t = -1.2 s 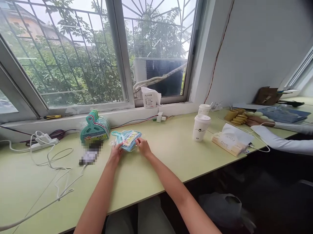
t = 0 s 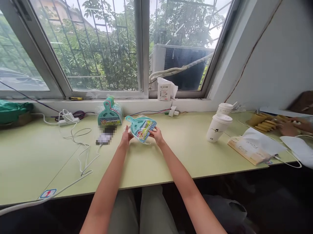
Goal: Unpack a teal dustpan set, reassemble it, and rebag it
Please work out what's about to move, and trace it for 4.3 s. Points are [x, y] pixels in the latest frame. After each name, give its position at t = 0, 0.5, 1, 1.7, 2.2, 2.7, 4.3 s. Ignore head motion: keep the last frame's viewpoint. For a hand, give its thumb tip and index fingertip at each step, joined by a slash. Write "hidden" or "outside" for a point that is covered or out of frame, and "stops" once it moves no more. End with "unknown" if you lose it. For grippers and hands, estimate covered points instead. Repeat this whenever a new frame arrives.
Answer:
teal dustpan: [142, 128] [136, 131] [139, 137] [150, 129] [143, 131] [143, 131] [141, 137]
small teal brush with blue bristles: [140, 127] [134, 130] [137, 136] [148, 128] [141, 130] [142, 129] [163, 125]
colorful printed label card: [145, 131] [138, 134] [142, 139] [152, 131] [145, 134] [146, 134] [178, 132]
clear plastic bag: [141, 128] [135, 131] [131, 134] [98, 135] [101, 138] stops
left hand: [132, 127]/[133, 128] [119, 127]/[121, 127] [126, 128]/[125, 129] [95, 134]/[77, 132] [138, 130]/[138, 129] [136, 131]/[136, 127] [133, 130]/[134, 130]
right hand: [148, 130]/[151, 127] [145, 133]/[145, 128] [148, 136]/[146, 130] [156, 131]/[157, 126] [150, 133]/[152, 128] [148, 134]/[151, 130] [166, 123]/[163, 124]

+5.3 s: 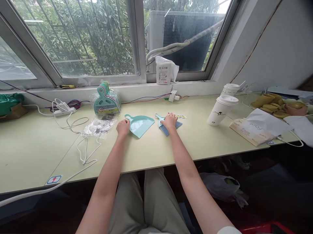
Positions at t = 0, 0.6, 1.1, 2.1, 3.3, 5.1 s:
teal dustpan: [140, 125] [153, 125] [152, 124] [145, 121] hidden [146, 114]
small teal brush with blue bristles: [166, 124] [153, 124] [152, 124] [144, 120] hidden [145, 112]
colorful printed label card: [180, 116] [180, 116] [180, 116] [167, 118] [141, 117] [148, 115]
clear plastic bag: [98, 127] [98, 127] [98, 127] [98, 127] [98, 127] [108, 126]
left hand: [128, 120]/[129, 123] [141, 126]/[145, 122] [140, 126]/[145, 126] [142, 121]/[139, 116] unknown
right hand: [162, 120]/[165, 119] [149, 123]/[149, 123] [148, 124]/[148, 124] [162, 118]/[164, 117] [139, 121]/[141, 113] [150, 116]/[154, 113]

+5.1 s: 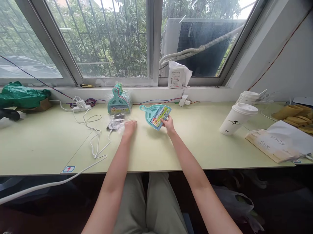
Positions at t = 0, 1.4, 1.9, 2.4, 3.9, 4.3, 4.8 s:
clear plastic bag: [119, 124] [137, 110] [145, 110] [150, 110] [159, 110] [160, 111] [157, 110]
left hand: [136, 125]/[138, 123] [137, 112]/[133, 108] [147, 116]/[146, 113] [148, 116]/[150, 114] [156, 120]/[151, 114] [157, 121]/[151, 113] [154, 119]/[147, 113]
right hand: [160, 118]/[164, 116] [154, 120]/[157, 118] [155, 118]/[158, 118] [155, 117]/[157, 116] [166, 112]/[166, 114] [167, 113]/[166, 115] [163, 113]/[162, 113]

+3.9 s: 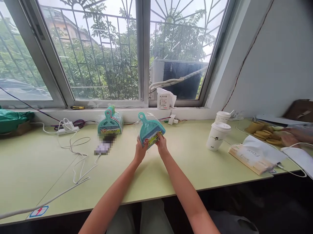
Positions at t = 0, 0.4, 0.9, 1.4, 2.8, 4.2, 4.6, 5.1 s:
teal dustpan: [151, 131] [152, 132] [149, 131] [150, 130] [137, 135] [148, 129] [146, 119] [146, 116]
small teal brush with blue bristles: [149, 129] [151, 130] [147, 129] [149, 128] [136, 133] [148, 127] [146, 118] [146, 115]
colorful printed label card: [153, 138] [154, 140] [152, 137] [153, 135] [139, 140] [148, 133] [145, 122] [146, 121]
clear plastic bag: [151, 131] [152, 132] [149, 131] [150, 130] [137, 136] [148, 129] [146, 119] [146, 116]
left hand: [149, 140]/[143, 135] [150, 142]/[143, 134] [147, 140]/[140, 134] [145, 137]/[143, 134] [133, 140]/[132, 135] [140, 135]/[140, 133] [138, 123]/[138, 123] [140, 124]/[136, 120]
right hand: [157, 132]/[158, 134] [159, 133]/[158, 134] [155, 134]/[155, 133] [153, 135]/[155, 133] [154, 142]/[148, 137] [157, 132]/[157, 130] [153, 122]/[152, 120] [153, 119]/[157, 116]

